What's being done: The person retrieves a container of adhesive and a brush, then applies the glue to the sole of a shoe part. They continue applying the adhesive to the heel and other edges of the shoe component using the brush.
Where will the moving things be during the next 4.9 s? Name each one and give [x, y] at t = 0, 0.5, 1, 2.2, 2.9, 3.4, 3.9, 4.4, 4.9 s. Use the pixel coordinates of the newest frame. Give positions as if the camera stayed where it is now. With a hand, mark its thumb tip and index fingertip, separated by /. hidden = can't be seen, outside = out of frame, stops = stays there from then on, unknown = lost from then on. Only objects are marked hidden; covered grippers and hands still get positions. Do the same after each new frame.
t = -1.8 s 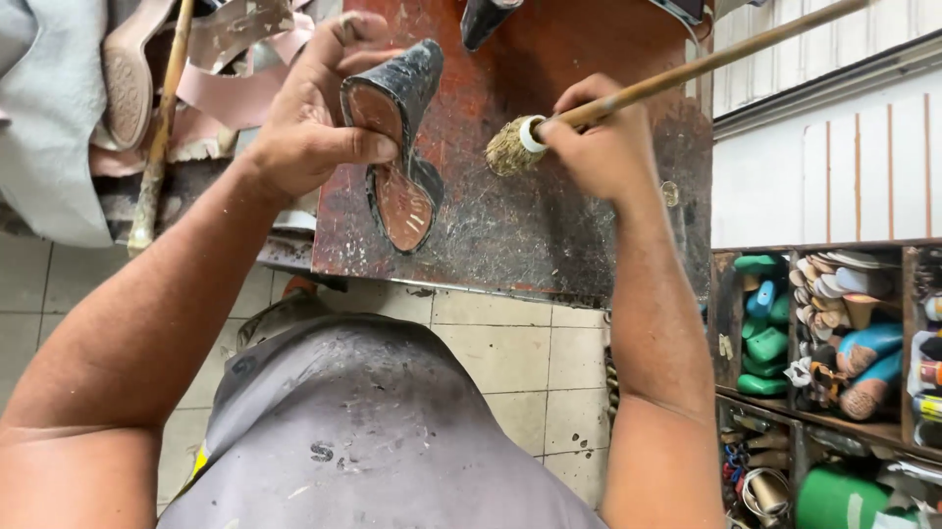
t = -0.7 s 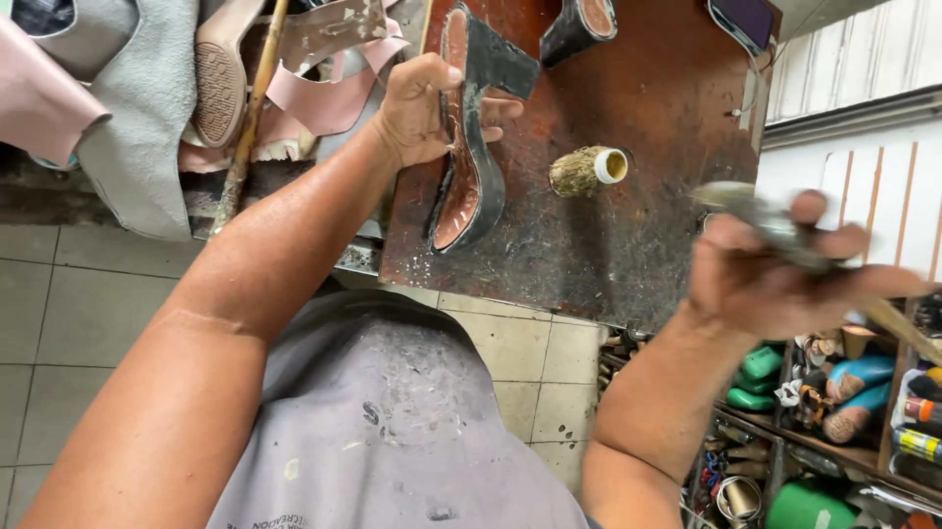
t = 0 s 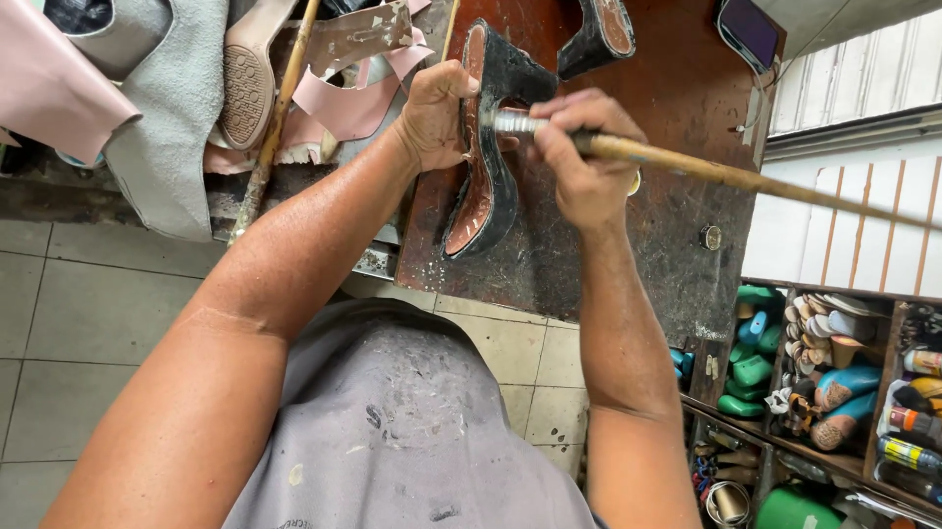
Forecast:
black high-heeled shoe sole: [489, 140] [487, 140] [488, 145] [488, 155] [487, 143] [486, 145] [488, 156] [500, 162] [483, 140]
long wooden-handled glue brush: [714, 172] [712, 157] [710, 226] [661, 368] [694, 207] [714, 148] [667, 363] [649, 394] [746, 309]
left hand: [477, 88]/[510, 104] [474, 92]/[504, 95] [472, 91]/[527, 91] [467, 89]/[522, 91] [472, 86]/[499, 98] [469, 90]/[497, 94] [469, 94]/[521, 89] [495, 97]/[522, 84] [478, 88]/[404, 12]
right hand: [546, 130]/[557, 131] [548, 164]/[560, 166] [571, 204]/[576, 211] [521, 276]/[523, 286] [553, 99]/[560, 115] [539, 140]/[554, 148] [506, 282]/[511, 290] [536, 291]/[540, 301] [652, 287]/[646, 296]

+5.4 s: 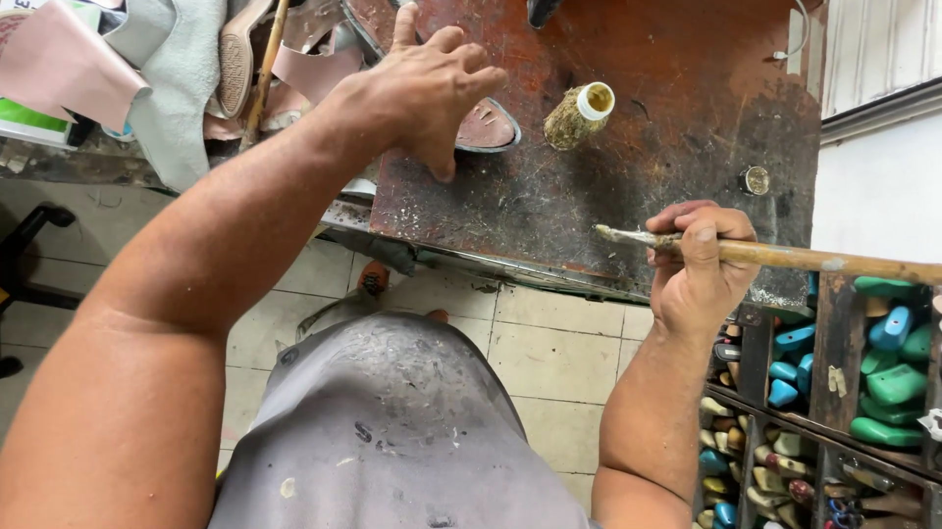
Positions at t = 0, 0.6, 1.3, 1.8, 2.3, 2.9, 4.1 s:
black high-heeled shoe sole: [468, 118] [406, 77] [442, 164] [438, 158] [415, 208] [321, 269] [152, 335]
long wooden-handled glue brush: [773, 256] [835, 241] [823, 15] [723, 128] [617, 199] [557, 277] [441, 256]
left hand: [448, 174]/[505, 76] [455, 137]/[474, 89] [413, 160]/[444, 128] [421, 167]/[441, 131] [393, 202]/[407, 182] [289, 261]/[292, 242] [126, 319]/[131, 313]
right hand: [701, 226]/[686, 227] [727, 167]/[712, 187] [632, 78]/[636, 68] [726, 91]/[730, 118] [621, 222]/[630, 181] [424, 299]/[423, 292] [339, 267]/[359, 260]

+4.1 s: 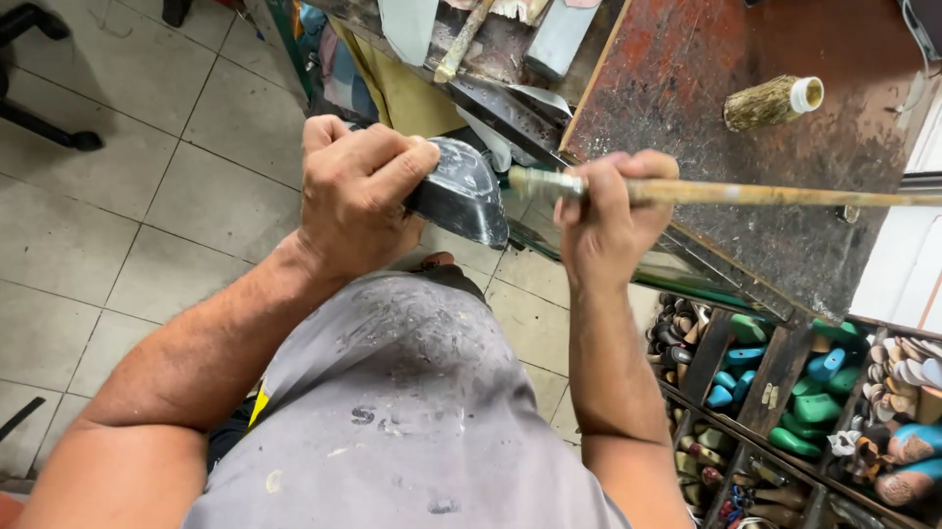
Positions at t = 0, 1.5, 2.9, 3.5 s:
black high-heeled shoe sole: [449, 188] [513, 215] outside outside
long wooden-handled glue brush: [721, 194] [696, 333] [700, 67] [700, 67]
left hand: [424, 166]/[444, 161] [474, 194]/[494, 180] outside outside
right hand: [600, 177]/[628, 176] [580, 269]/[584, 286] [136, 117]/[137, 97] outside

